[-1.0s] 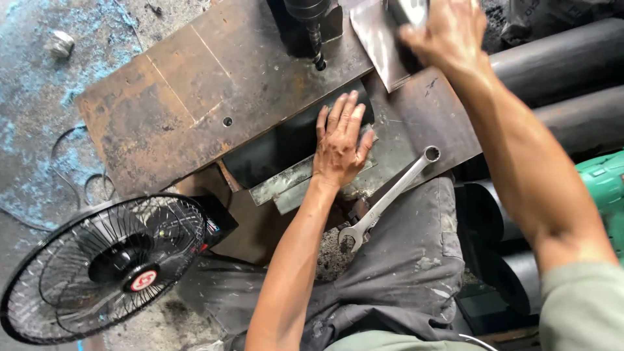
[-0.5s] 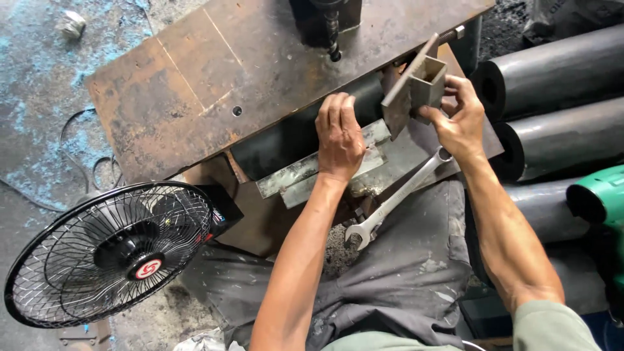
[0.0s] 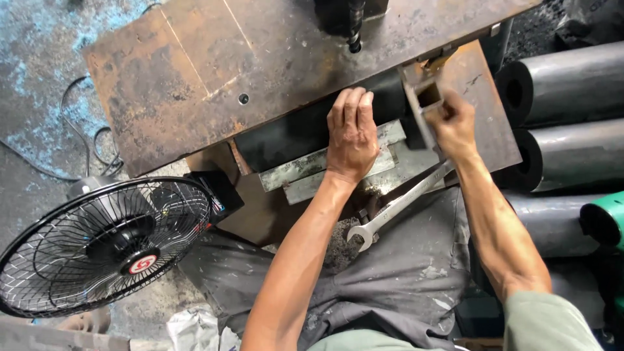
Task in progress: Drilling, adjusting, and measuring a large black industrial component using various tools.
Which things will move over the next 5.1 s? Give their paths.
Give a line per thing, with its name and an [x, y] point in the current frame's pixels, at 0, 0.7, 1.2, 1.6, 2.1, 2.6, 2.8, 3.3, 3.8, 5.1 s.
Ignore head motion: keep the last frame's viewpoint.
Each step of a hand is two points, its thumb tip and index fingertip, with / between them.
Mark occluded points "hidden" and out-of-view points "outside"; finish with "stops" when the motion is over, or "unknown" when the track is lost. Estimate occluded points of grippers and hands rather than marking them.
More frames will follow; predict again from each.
silver combination wrench: [405, 201] [405, 201] [405, 201] [405, 201] [405, 201] [405, 201] [405, 201] [405, 201] [405, 201] [413, 211]
steel plate bracket with square tube: [421, 105] hidden hidden [403, 77] stops
left hand: [366, 116]/[368, 91] [397, 132]/[412, 102] [400, 136]/[418, 105] [389, 131]/[414, 103] [393, 128]/[418, 100] [395, 130]/[421, 100] [395, 129]/[420, 99] [397, 127]/[422, 99] stops
right hand: [424, 116]/[429, 103] [492, 35]/[480, 26] [487, 20]/[480, 45] [499, 27]/[492, 50] [488, 10]/[487, 35] [478, 31]/[481, 55] [485, 20]/[480, 41] [484, 36]/[479, 46] [483, 28]/[485, 43] [427, 215]/[417, 204]

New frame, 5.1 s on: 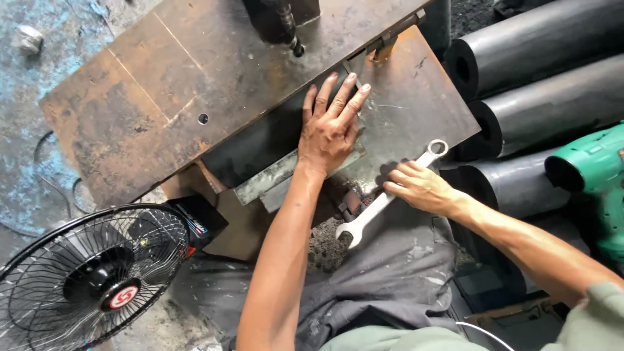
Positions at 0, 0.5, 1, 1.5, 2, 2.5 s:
silver combination wrench: [390, 193] [445, 82] [460, 53] [486, 10] [455, 52] [491, 19]
right hand: [403, 194]/[391, 185] [447, 105]/[453, 109] [460, 63]/[475, 70] [490, 13]/[510, 11] [457, 64]/[471, 72] [488, 22]/[503, 23]

